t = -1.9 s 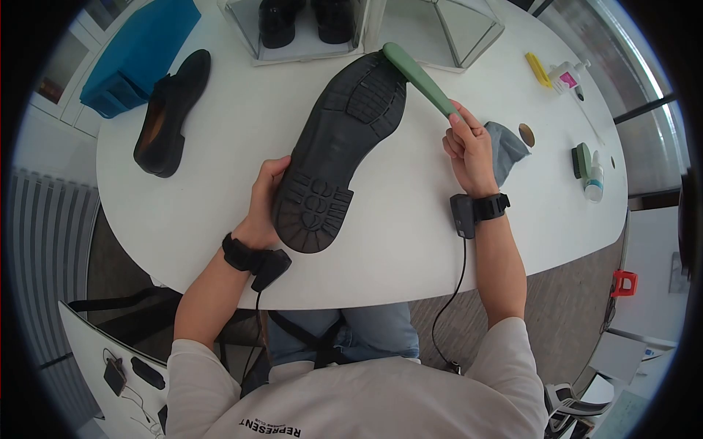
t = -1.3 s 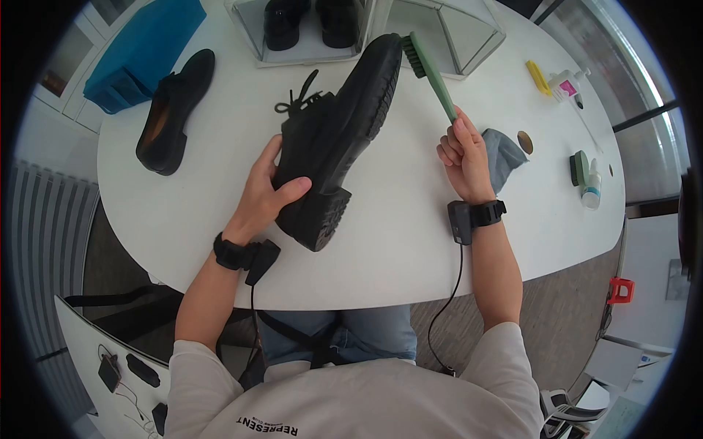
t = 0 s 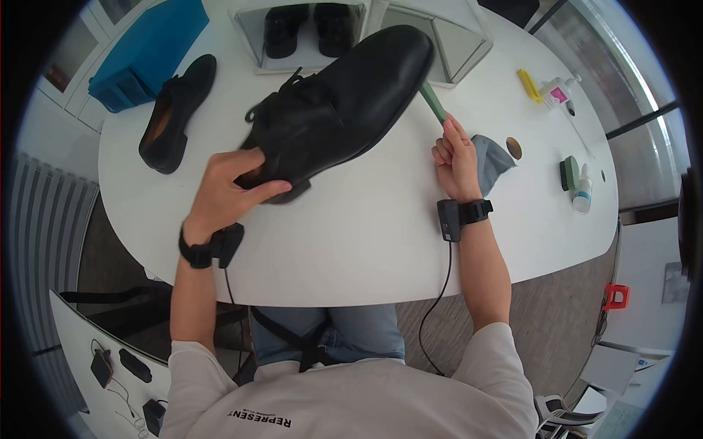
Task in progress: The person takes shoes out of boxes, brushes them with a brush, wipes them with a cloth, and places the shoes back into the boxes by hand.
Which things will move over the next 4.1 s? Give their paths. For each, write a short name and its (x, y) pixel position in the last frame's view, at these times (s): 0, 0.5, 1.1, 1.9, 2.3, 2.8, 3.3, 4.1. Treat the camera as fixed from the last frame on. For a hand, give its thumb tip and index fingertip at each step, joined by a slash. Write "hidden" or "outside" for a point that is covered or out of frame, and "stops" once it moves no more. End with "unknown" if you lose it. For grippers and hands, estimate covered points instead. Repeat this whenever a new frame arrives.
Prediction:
black leather lace-up shoe: (332, 114) (311, 168) (314, 162) (313, 161) (306, 165) (300, 167) (297, 175) (287, 172)
green long-handled shoe brush: (433, 102) (406, 118) (372, 187) (368, 178) (375, 190) (373, 230) (365, 193) (358, 205)
left hand: (268, 191)/(261, 173) (263, 125)/(276, 124) (302, 145)/(301, 112) (294, 146)/(290, 118) (266, 132)/(274, 120) (259, 134)/(269, 126) (253, 134)/(279, 127) (239, 128)/(266, 125)
right hand: (449, 122)/(440, 112) (450, 147)/(430, 130) (409, 187)/(396, 169) (406, 189)/(394, 171) (411, 179)/(397, 164) (412, 217)/(393, 196) (401, 199)/(387, 176) (393, 201)/(378, 179)

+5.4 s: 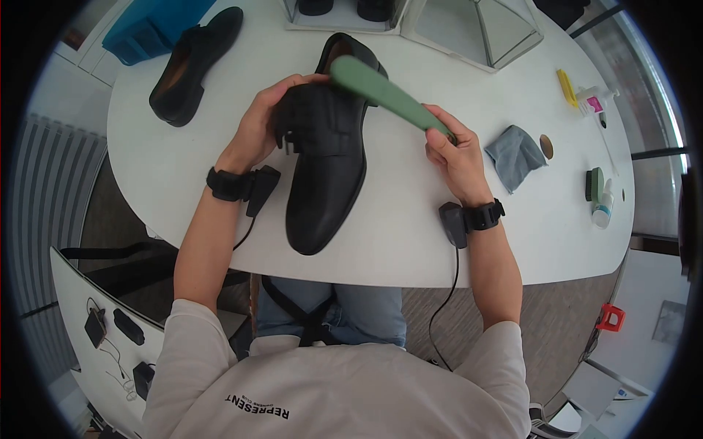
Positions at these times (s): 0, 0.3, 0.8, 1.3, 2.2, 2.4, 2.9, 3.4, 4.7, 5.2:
black leather lace-up shoe: (328, 143) (331, 142) (311, 136) (305, 136) (304, 139) (306, 138) (322, 148) (311, 141) (338, 141) (358, 153)
green long-handled shoe brush: (392, 98) (382, 117) (382, 119) (383, 139) (401, 122) (414, 98) (389, 121) (421, 90) (425, 83) (428, 73)
left hand: (285, 82)/(329, 88) (272, 76)/(321, 86) (267, 67)/(299, 85) (266, 70)/(294, 83) (277, 75)/(301, 84) (278, 75)/(301, 84) (302, 95)/(326, 90) (296, 92)/(315, 90) (318, 105)/(339, 98) (342, 136)/(353, 101)
right hand: (421, 139)/(415, 119) (420, 143)/(411, 124) (424, 141)/(415, 124) (423, 151)/(412, 132) (439, 134)/(431, 117) (442, 126)/(436, 110) (431, 136)/(422, 115) (446, 121)/(439, 106) (453, 109)/(442, 95) (462, 106)/(449, 94)

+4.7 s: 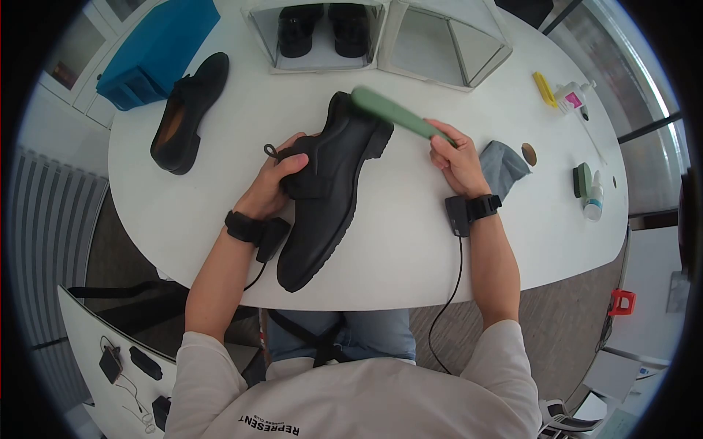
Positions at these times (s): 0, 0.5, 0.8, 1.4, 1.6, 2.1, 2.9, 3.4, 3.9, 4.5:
black leather lace-up shoe: (327, 184) (346, 194) (342, 194) (353, 196) (356, 197) (355, 200) (316, 185) (314, 184) (357, 195) (371, 207)
green long-handled shoe brush: (402, 116) (405, 107) (407, 114) (414, 107) (407, 105) (414, 111) (410, 120) (406, 116) (403, 106) (424, 112)
left hand: (306, 156)/(324, 143) (329, 183)/(337, 144) (322, 178)/(334, 145) (340, 209)/(326, 178) (350, 216)/(340, 176) (344, 215)/(335, 187) (286, 161)/(306, 137) (305, 164)/(305, 143) (342, 227)/(357, 170) (352, 230)/(377, 200)
right hand: (430, 139)/(420, 125) (439, 134)/(426, 124) (443, 138)/(430, 128) (453, 132)/(433, 124) (448, 130)/(429, 125) (453, 129)/(434, 134) (446, 133)/(462, 156) (443, 132)/(428, 142) (448, 127)/(428, 133) (463, 127)/(449, 133)

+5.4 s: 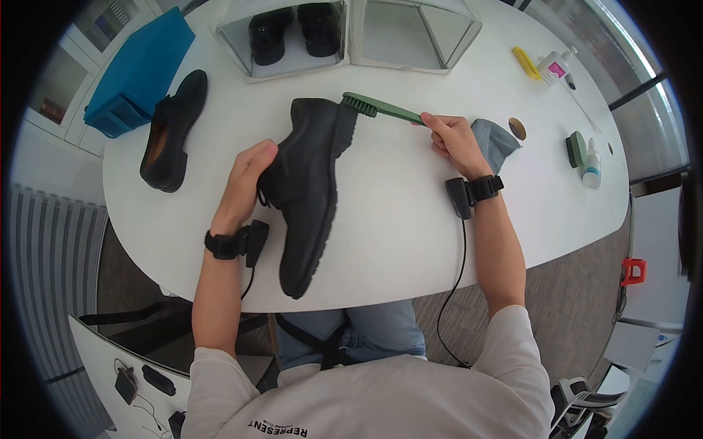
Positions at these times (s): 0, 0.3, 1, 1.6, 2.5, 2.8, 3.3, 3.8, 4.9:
black leather lace-up shoe: (306, 187) (292, 191) (323, 185) (313, 175) (319, 173) (321, 175) stops
green long-handled shoe brush: (388, 110) (387, 112) (372, 100) (367, 105) (367, 108) (380, 88) (370, 100) (370, 102) (384, 91)
left hand: (272, 146)/(285, 157) (282, 155)/(284, 150) (293, 147)/(309, 142) (271, 147)/(289, 137) (296, 152)/(299, 138) (302, 156)/(307, 145) (298, 155)/(306, 143) (303, 158)/(309, 146) (304, 160)/(311, 150)
right hand: (425, 115)/(417, 129) (424, 116)/(416, 131) (412, 118)/(400, 122) (407, 121)/(396, 120) (411, 120)/(396, 124) (422, 111)/(402, 110) (412, 119)/(393, 115) (410, 121)/(395, 114) (423, 113)/(407, 108)

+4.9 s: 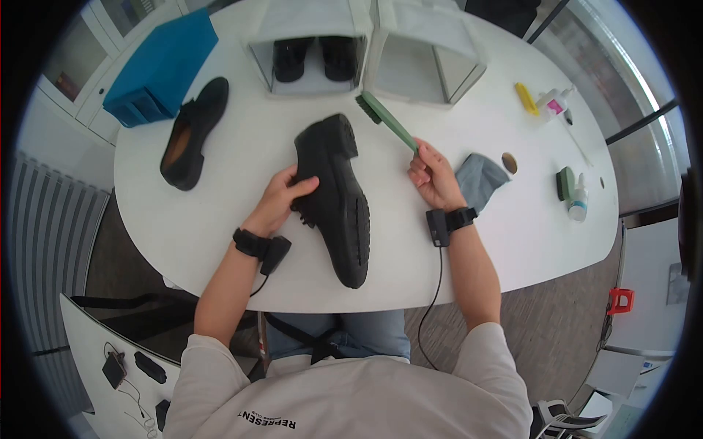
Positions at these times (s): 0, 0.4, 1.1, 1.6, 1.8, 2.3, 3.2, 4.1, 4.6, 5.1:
black leather lace-up shoe: (332, 195) (331, 193) (337, 190) (334, 192) (309, 180) (301, 183) (304, 180) (304, 185) stops
green long-handled shoe brush: (391, 123) (463, 139) (510, 177) (508, 186) stops
gray-blue cloth: (480, 179) (480, 179) (480, 179) (478, 174) (468, 179) (305, 198) (311, 231) (304, 223) (305, 236) (315, 235)
left hand: (316, 179)/(322, 170) (318, 178)/(323, 169) (313, 185)/(306, 169) (330, 155)/(325, 142) (311, 142)/(311, 137) (313, 151)/(315, 142) (313, 154)/(317, 148) (313, 155)/(316, 152) (312, 152)/(313, 152) (313, 169)/(309, 162)
right hand: (423, 146)/(409, 140) (482, 162)/(481, 150) (500, 198)/(506, 185) (467, 185)/(474, 170) (460, 187)/(465, 173) (325, 204)/(320, 190) (316, 278)/(313, 268) (322, 218)/(320, 206) (309, 231)/(305, 221) (329, 220)/(331, 209)

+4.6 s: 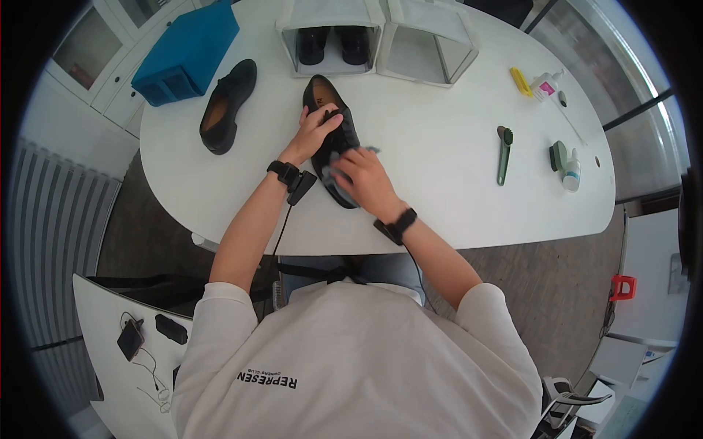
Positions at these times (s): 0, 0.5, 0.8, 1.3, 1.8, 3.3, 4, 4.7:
black leather lace-up shoe: (333, 143) (331, 144) (332, 147) (325, 145) (326, 142) (297, 146) (301, 144) (330, 154)
gray-blue cloth: (343, 168) (356, 169) (345, 186) (346, 152) (343, 181) (299, 124) (322, 167) (340, 139)
left hand: (341, 115)/(340, 117) (342, 129)/(337, 125) (337, 130)/(337, 119) (320, 122)/(323, 116) (318, 124)/(320, 123) (280, 132)/(282, 135) (283, 131)/(290, 130) (308, 116)/(323, 125)
right hand: (338, 179)/(335, 169) (355, 169)/(357, 159) (349, 184)/(353, 174) (348, 152)/(354, 145) (340, 196)/(345, 187) (304, 151)/(297, 143) (326, 203)/(316, 193) (339, 142)/(332, 131)

